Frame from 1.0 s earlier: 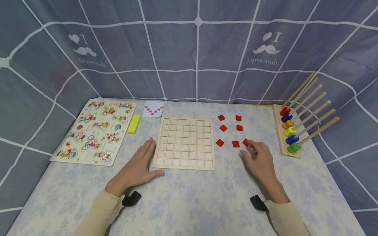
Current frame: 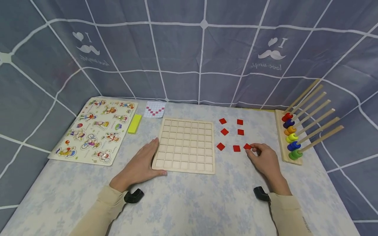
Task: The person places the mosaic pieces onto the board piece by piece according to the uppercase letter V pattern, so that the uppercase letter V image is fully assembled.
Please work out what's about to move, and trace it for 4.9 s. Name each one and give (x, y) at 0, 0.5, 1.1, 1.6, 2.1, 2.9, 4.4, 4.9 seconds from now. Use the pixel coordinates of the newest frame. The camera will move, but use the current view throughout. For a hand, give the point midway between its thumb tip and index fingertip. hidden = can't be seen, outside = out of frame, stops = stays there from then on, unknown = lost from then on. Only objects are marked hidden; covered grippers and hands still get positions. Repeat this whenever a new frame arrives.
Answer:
red square mosaic tile: (247, 147) (247, 146) (224, 149) (196, 153) (188, 154) (186, 157) stops
right hand: (248, 149) (247, 149) (224, 152) (197, 154) (188, 156) (185, 159) (184, 159) (207, 147)

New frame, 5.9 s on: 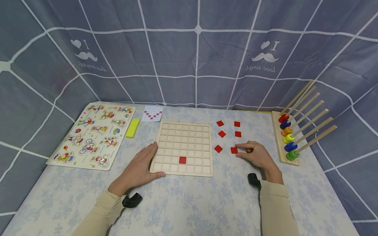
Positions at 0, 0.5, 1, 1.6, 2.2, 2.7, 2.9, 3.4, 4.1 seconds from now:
red square mosaic tile: (234, 150) (234, 150) (235, 148) (227, 144) (201, 143) (177, 147) (175, 151) stops
right hand: (234, 150) (234, 151) (234, 149) (227, 146) (199, 145) (177, 148) (175, 151) stops

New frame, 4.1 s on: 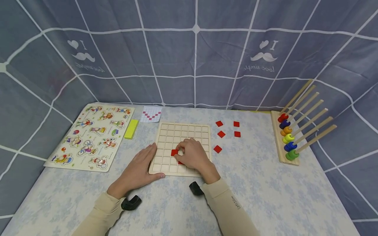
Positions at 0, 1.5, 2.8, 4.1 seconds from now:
right hand: (174, 153) (174, 151) (217, 152) (218, 151)

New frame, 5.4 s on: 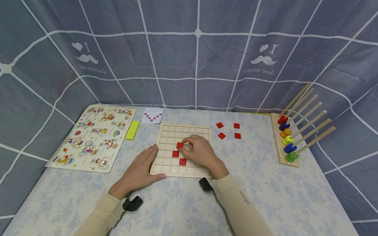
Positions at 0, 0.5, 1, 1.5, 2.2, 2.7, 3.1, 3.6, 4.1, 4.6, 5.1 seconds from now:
red square mosaic tile: (180, 146) (170, 145) stops
red square mosaic tile: (237, 136) (237, 136) (237, 136) (237, 136) (237, 136) (237, 136) (237, 136) (237, 136) (237, 136) (235, 134) (225, 133)
right hand: (180, 146) (170, 146) (169, 146) (169, 146) (176, 142) (231, 136) (240, 137) (238, 137) (238, 139) (236, 137) (225, 136)

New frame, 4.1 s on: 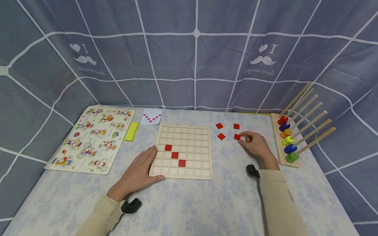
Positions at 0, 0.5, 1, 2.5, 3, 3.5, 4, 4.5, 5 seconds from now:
red square mosaic tile: (237, 137) (235, 135) (224, 134) (183, 138) (170, 140) (163, 141) stops
right hand: (238, 139) (236, 138) (225, 137) (182, 140) (170, 141) (164, 141) stops

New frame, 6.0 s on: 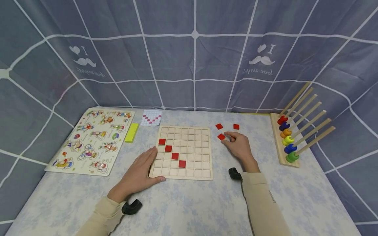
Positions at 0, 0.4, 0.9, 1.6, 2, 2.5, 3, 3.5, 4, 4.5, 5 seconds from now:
red square mosaic tile: (221, 137) (221, 137) (221, 136) (213, 137) (198, 149) (191, 156) stops
right hand: (221, 137) (220, 137) (221, 138) (213, 140) (198, 150) (191, 157) (191, 158) (190, 157) (190, 157) (189, 158) (193, 155)

